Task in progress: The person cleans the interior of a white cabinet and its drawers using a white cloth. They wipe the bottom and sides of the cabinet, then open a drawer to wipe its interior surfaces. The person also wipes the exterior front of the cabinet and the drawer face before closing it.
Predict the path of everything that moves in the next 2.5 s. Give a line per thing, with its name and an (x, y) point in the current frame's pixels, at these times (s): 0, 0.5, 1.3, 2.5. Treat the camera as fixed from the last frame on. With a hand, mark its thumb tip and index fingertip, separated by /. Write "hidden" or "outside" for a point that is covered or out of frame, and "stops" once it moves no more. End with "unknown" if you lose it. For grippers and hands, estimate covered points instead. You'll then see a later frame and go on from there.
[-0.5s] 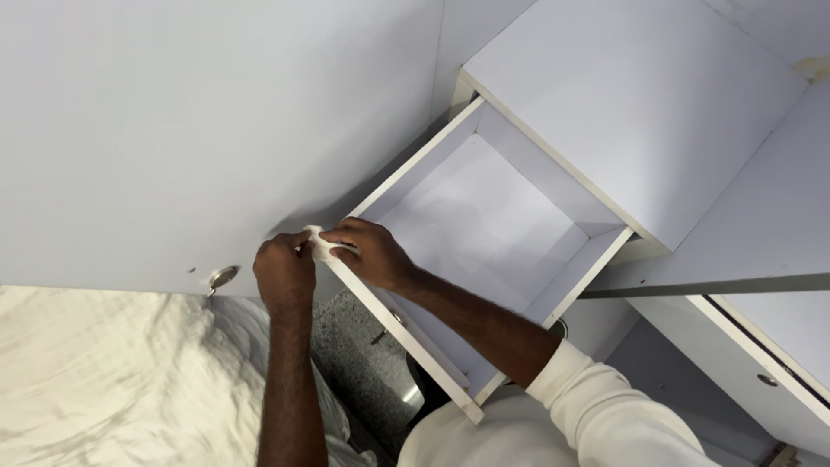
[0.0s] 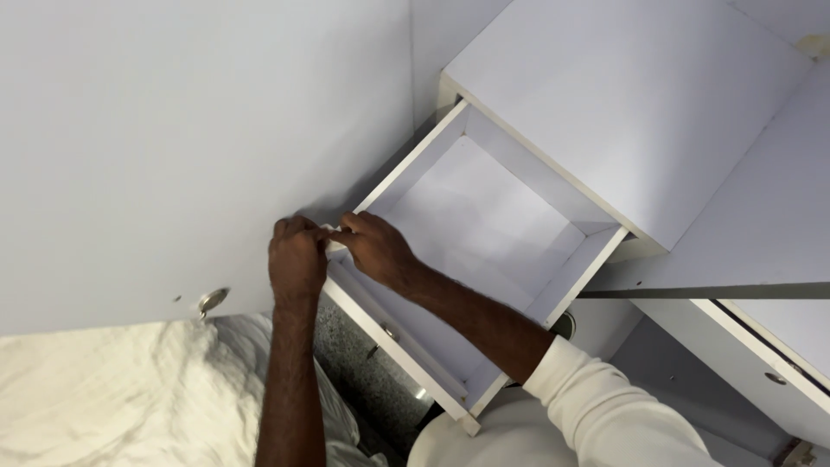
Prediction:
white cloth: (332, 237) (408, 159) (358, 210) (342, 342)
left hand: (325, 236)/(327, 232) (400, 152)/(402, 153) (346, 207)/(349, 205) (339, 342)/(343, 321)
right hand: (351, 242)/(328, 235) (423, 157)/(407, 154) (375, 209)/(356, 201) (349, 354)/(344, 334)

